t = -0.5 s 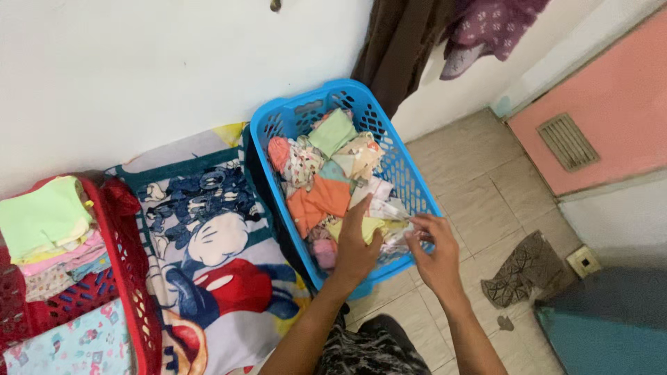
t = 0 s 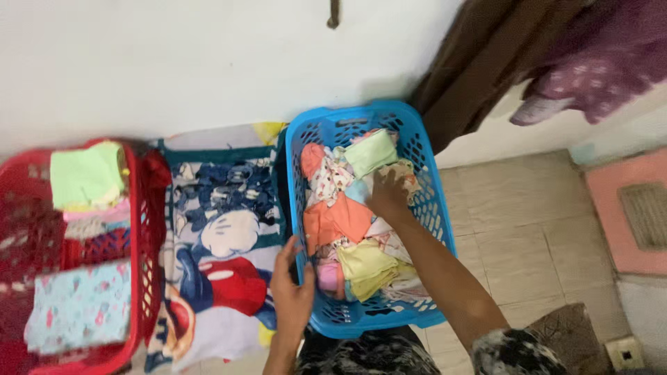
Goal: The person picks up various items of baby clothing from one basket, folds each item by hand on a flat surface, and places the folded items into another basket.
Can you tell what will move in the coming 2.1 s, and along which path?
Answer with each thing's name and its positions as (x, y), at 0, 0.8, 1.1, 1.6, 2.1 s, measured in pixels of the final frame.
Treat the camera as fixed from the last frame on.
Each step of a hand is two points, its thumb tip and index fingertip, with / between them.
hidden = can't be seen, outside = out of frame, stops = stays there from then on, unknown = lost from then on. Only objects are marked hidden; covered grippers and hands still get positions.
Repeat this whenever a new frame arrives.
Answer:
peach patterned baby garment: (398, 178) (410, 213) (411, 232) (300, 253) (147, 288)
left hand: (308, 266)/(295, 237) (419, 235)/(395, 198) (375, 226)/(371, 215) (255, 268)/(251, 262) (82, 306)/(76, 294)
right hand: (370, 197)/(377, 170) (404, 201)/(401, 199) (392, 208)/(407, 214) (339, 224)/(335, 216) (225, 254)/(217, 245)

